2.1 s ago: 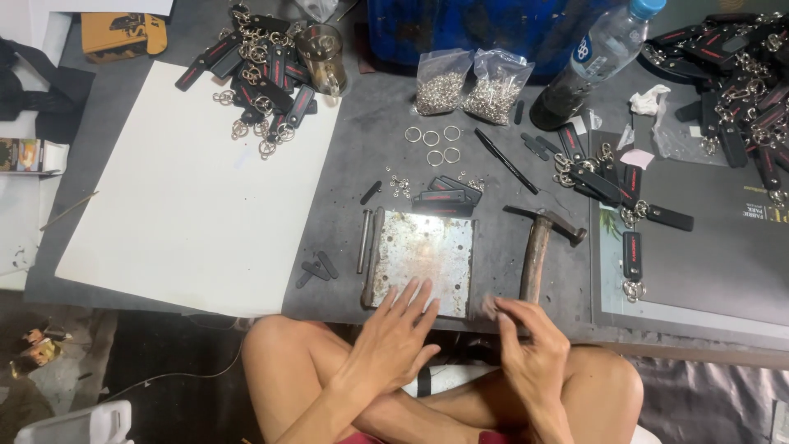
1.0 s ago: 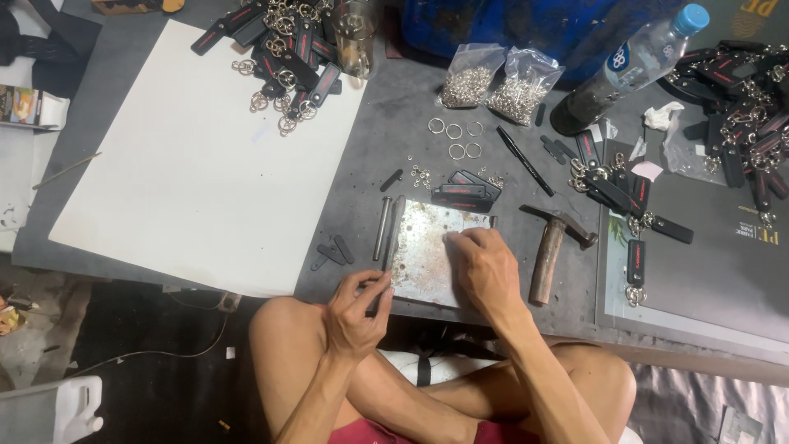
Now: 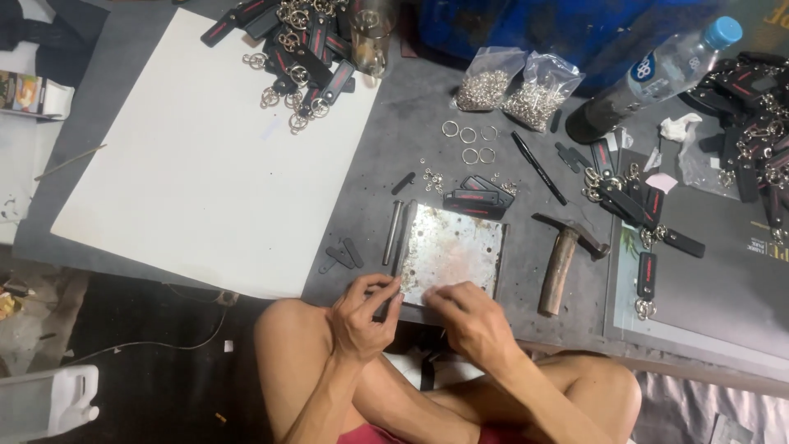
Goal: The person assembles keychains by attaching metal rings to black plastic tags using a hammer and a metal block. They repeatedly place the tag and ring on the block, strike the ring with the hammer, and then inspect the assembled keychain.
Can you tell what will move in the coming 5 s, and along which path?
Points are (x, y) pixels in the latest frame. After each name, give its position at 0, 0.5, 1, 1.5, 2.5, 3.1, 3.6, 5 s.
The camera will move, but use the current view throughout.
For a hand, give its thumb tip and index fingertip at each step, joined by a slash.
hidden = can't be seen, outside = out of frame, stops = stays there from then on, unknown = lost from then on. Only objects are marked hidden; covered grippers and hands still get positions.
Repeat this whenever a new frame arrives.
small pink cloth rag: (428, 298) (459, 271) (437, 293) (475, 269) (451, 299) (466, 241) hidden (484, 226)
right hand: (444, 310)/(425, 293) (465, 281)/(461, 266) (445, 299)/(437, 284) (486, 271)/(472, 268) (466, 301)/(458, 302) (470, 242)/(461, 242) (430, 256)/(423, 254) (490, 228)/(485, 229)

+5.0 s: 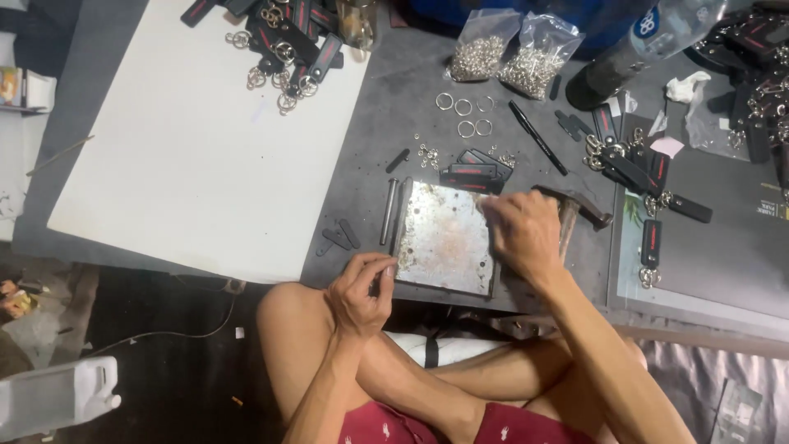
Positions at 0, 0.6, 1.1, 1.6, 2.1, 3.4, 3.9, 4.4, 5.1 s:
small pink cloth rag: (485, 205) (455, 249) (493, 172) (462, 234) (522, 336) (493, 373) (491, 389) (505, 412) (486, 397)
left hand: (389, 264)/(396, 262) (391, 263)/(399, 261) (391, 263)/(399, 259) (390, 263)/(398, 259) (391, 269)/(399, 261) (486, 400)/(482, 358) (494, 414)/(491, 374) (509, 433)/outside (468, 404)/(465, 374)
right hand: (490, 207)/(485, 207) (466, 251)/(454, 251) (501, 174)/(494, 171) (468, 237)/(462, 243) (534, 349)/(527, 325) (496, 406)/(528, 352) (503, 405)/(508, 399) (505, 417)/(508, 396) (504, 419)/(504, 410)

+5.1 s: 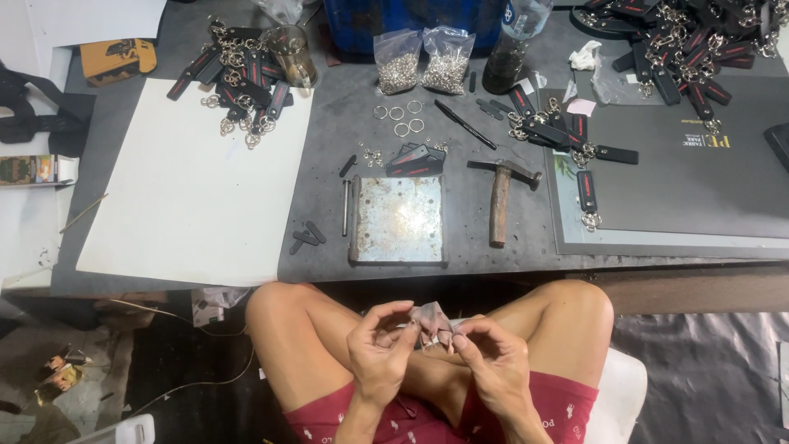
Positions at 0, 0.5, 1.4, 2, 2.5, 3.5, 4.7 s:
small pink cloth rag: (434, 324) (434, 320) (415, 309) (416, 309) (413, 311) (428, 316) (421, 326)
left hand: (418, 331)/(410, 305) (403, 314)/(412, 307) (391, 306)/(399, 301) (394, 306)/(404, 295) (386, 303)/(397, 284) (405, 321)/(394, 272) (381, 321)/(388, 282)
right hand: (456, 343)/(454, 335) (451, 345)/(466, 292) (482, 340)/(477, 329) (432, 345)/(428, 333) (451, 331)/(436, 332) (452, 326)/(454, 282) (469, 341)/(464, 312)

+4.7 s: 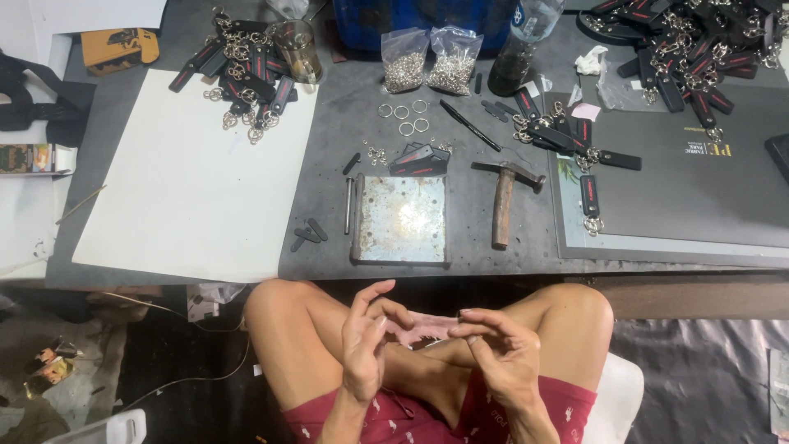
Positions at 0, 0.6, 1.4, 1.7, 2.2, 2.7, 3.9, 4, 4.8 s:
small pink cloth rag: (423, 327) (424, 325) (433, 325) (426, 308) (403, 239) (406, 246) (407, 243) stops
left hand: (383, 321)/(391, 282) (420, 325)/(410, 291) (420, 332)/(400, 279) (407, 311)/(397, 276) (386, 247)/(385, 217) (384, 267)/(384, 261) (384, 268)/(388, 267) (381, 266)/(386, 263) (391, 248)/(391, 254)
right hand: (471, 343)/(466, 313) (454, 330)/(452, 327) (458, 332)/(455, 302) (453, 307)/(450, 295) (441, 242)/(433, 236) (430, 263)/(426, 257) (426, 262)/(423, 259) (428, 259)/(424, 255) (424, 251)/(421, 251)

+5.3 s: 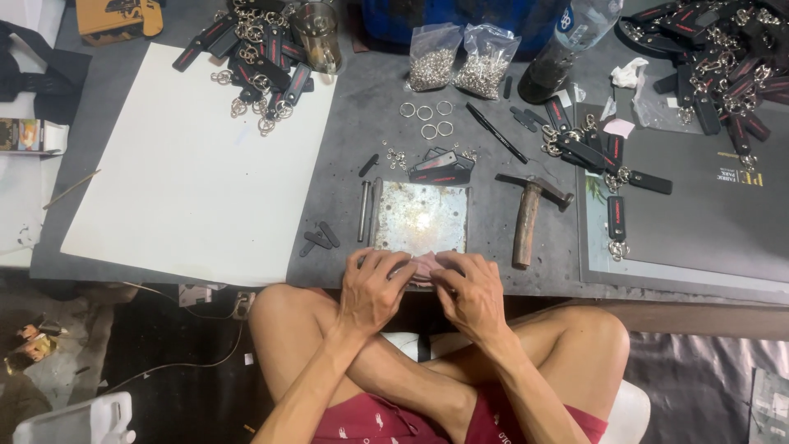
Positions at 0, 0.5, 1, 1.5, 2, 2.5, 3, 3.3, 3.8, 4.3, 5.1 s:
small pink cloth rag: (423, 269) (426, 308) (438, 335) (454, 353) (447, 356) (459, 284) (449, 289) (454, 295) (454, 286) (455, 278) (462, 296)
left hand: (414, 272)/(415, 266) (420, 316)/(425, 293) (428, 343)/(423, 308) (446, 380)/(446, 314) (441, 369)/(439, 331) (458, 299)/(451, 257) (446, 285)/(435, 249) (452, 294)/(439, 254) (449, 281)/(432, 253) (452, 276)/(443, 257) (467, 315)/(467, 272)
right hand: (435, 277)/(434, 277) (455, 309)/(443, 294) (463, 338)/(460, 309) (469, 346)/(465, 306) (448, 384)/(455, 327) (457, 294)/(454, 280) (467, 300)/(472, 269) (459, 290)/(471, 262) (464, 296)/(469, 295) (465, 286)/(469, 262) (464, 302)/(465, 283)

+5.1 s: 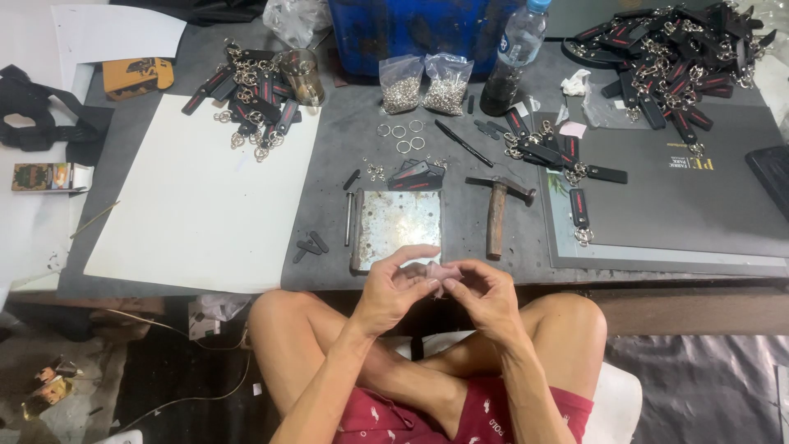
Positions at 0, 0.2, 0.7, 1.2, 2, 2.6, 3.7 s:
small pink cloth rag: (439, 275) (441, 277) (447, 279) (446, 287) (449, 288) (440, 286) (446, 290)
left hand: (442, 287)/(439, 251) (444, 285)/(445, 263) (439, 284)/(431, 262) (442, 293)/(435, 267) (440, 291)/(433, 268) (441, 300)/(429, 284) (442, 299)/(443, 286)
right hand: (443, 283)/(444, 267) (447, 282)/(446, 270) (457, 275)/(452, 265) (452, 287)/(457, 272) (452, 288)/(454, 269) (453, 295)/(451, 278) (453, 300)/(452, 286)

